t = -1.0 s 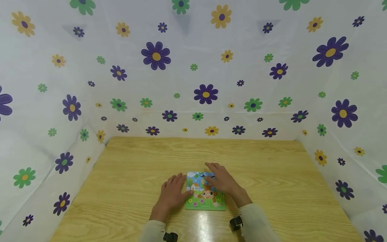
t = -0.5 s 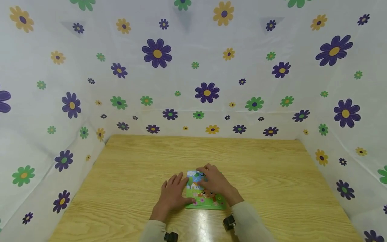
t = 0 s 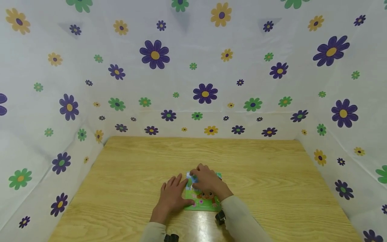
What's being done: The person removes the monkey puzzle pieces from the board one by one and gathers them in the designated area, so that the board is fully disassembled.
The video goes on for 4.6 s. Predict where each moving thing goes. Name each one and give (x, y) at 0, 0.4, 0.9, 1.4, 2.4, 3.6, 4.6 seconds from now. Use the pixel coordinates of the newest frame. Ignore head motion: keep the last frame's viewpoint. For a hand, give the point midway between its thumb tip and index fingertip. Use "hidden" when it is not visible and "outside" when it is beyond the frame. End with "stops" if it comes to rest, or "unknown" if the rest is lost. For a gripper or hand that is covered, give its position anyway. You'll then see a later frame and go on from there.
sky and leaves corner puzzle piece: (192, 179) (192, 179) (190, 178) (191, 178) (196, 175) (229, 175) hidden
right hand: (192, 178) (192, 179) (193, 179) (193, 179) (197, 170) (229, 170) (223, 168)

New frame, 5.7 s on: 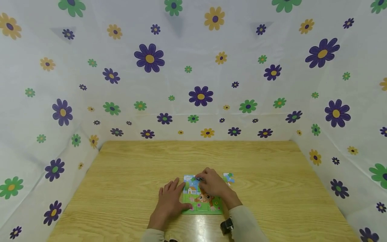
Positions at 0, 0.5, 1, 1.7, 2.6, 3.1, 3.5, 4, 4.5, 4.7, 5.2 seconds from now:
branch and monkey tail puzzle piece: (200, 181) (200, 181) (198, 181) (202, 180) (204, 178) (218, 173) (227, 174) (242, 176) stops
right hand: (198, 178) (196, 181) (196, 182) (199, 179) (204, 175) (217, 170) (227, 170) (241, 171) (243, 174) (243, 174) (229, 173)

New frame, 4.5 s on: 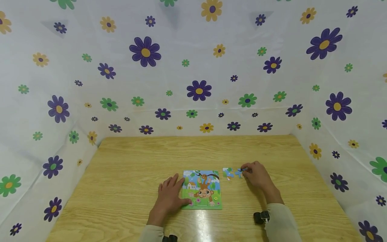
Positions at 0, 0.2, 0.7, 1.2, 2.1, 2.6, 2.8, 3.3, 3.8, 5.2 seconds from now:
curved branch corner puzzle piece: (213, 176) (213, 176) (213, 176) (213, 176) (213, 176) (210, 177) (210, 177) (210, 177) (213, 174) (252, 171)
right hand: (242, 169) (242, 169) (229, 168) (215, 174) (207, 180) (207, 180) (206, 181) (206, 178) (211, 171) (251, 166)

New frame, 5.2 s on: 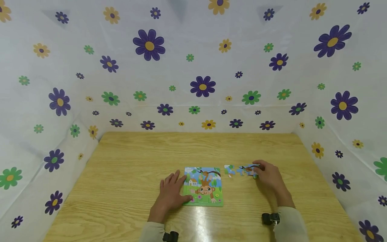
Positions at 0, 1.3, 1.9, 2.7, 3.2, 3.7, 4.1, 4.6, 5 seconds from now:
house and fence puzzle piece: (192, 183) (192, 183) (192, 183) (192, 183) (192, 183) (194, 182) (194, 182) (205, 179) (216, 180)
right hand: (253, 164) (241, 163) (213, 172) (200, 181) (196, 182) (196, 182) (197, 179) (207, 175) (220, 175)

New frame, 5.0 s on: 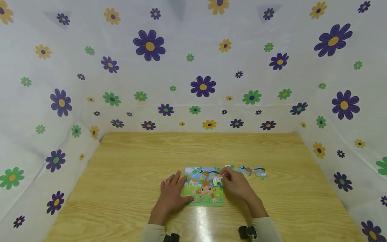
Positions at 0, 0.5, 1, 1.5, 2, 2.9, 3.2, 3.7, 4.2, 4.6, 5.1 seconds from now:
house and fence puzzle piece: (217, 180) (229, 184) (234, 182) stops
monkey head puzzle piece: (204, 184) (204, 184) (204, 184) (204, 184) (204, 184) (205, 184) (205, 184) (205, 184) (205, 183) (208, 184) (221, 181)
right hand: (221, 175) (232, 178) (232, 182) (220, 177) (207, 180) (206, 183) (206, 184) (205, 184) (203, 179) (205, 175) (219, 172)

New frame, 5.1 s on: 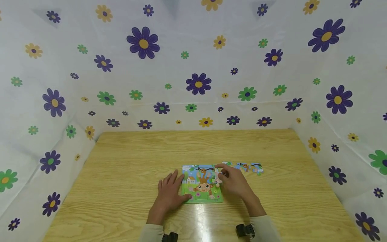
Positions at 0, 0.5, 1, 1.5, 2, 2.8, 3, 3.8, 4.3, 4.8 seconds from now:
monkey head puzzle piece: (218, 178) (238, 179) (247, 180) stops
monkey ear and tree puzzle piece: (213, 181) (213, 181) (213, 181) (213, 181) (213, 181) (213, 181) (213, 180) (213, 179) (225, 176) (245, 175)
right hand: (216, 169) (235, 169) (245, 172) (244, 174) (235, 172) (213, 180) (213, 181) (214, 180) (226, 173) (245, 168)

